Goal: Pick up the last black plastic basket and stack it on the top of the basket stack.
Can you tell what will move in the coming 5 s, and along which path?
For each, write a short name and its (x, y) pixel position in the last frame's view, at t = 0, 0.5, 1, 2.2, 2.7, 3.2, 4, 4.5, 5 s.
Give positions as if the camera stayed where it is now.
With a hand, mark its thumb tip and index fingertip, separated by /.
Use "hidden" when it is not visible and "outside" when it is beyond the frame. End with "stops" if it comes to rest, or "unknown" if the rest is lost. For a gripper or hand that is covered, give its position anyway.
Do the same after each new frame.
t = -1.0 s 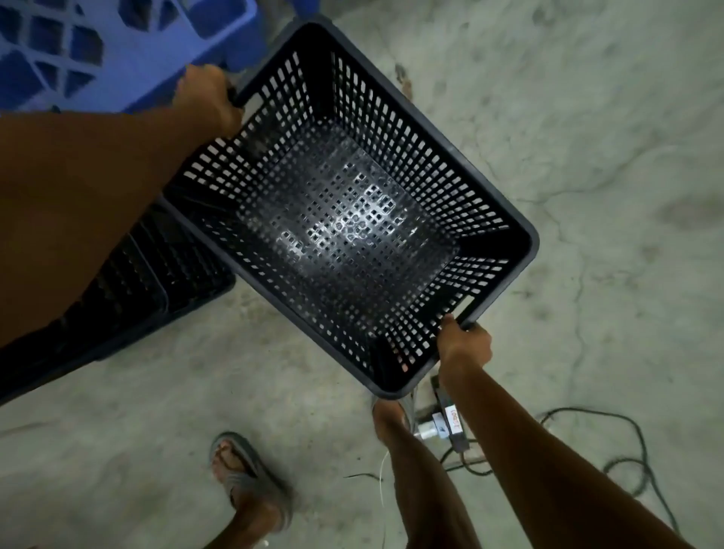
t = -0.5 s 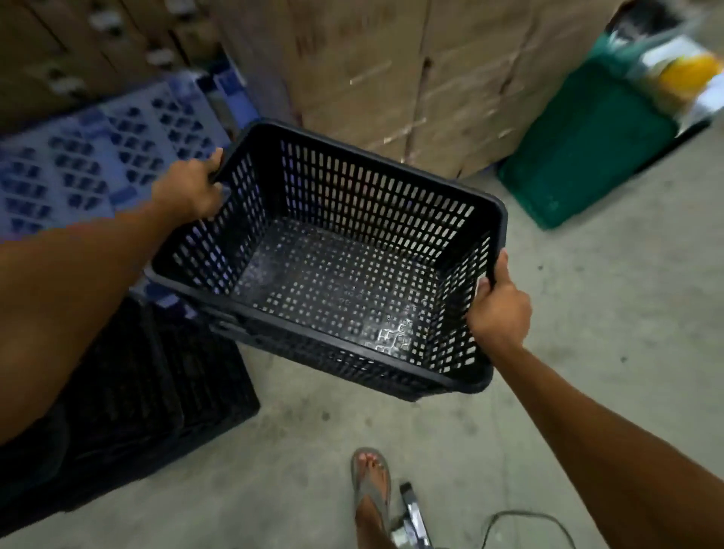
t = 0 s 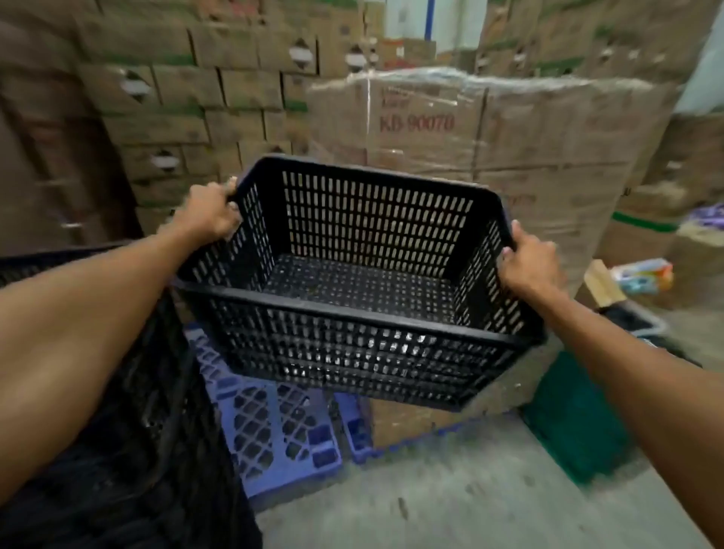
black plastic basket: (360, 285) (242, 99) (172, 74) outside outside outside outside outside outside
left hand: (230, 204)/(231, 186) outside outside outside outside outside outside outside outside
right hand: (509, 248)/(518, 222) outside outside outside outside/(35, 75) (4, 66)/(40, 55) (23, 80)/(60, 72) (1, 92)/(32, 73) outside/(17, 93)

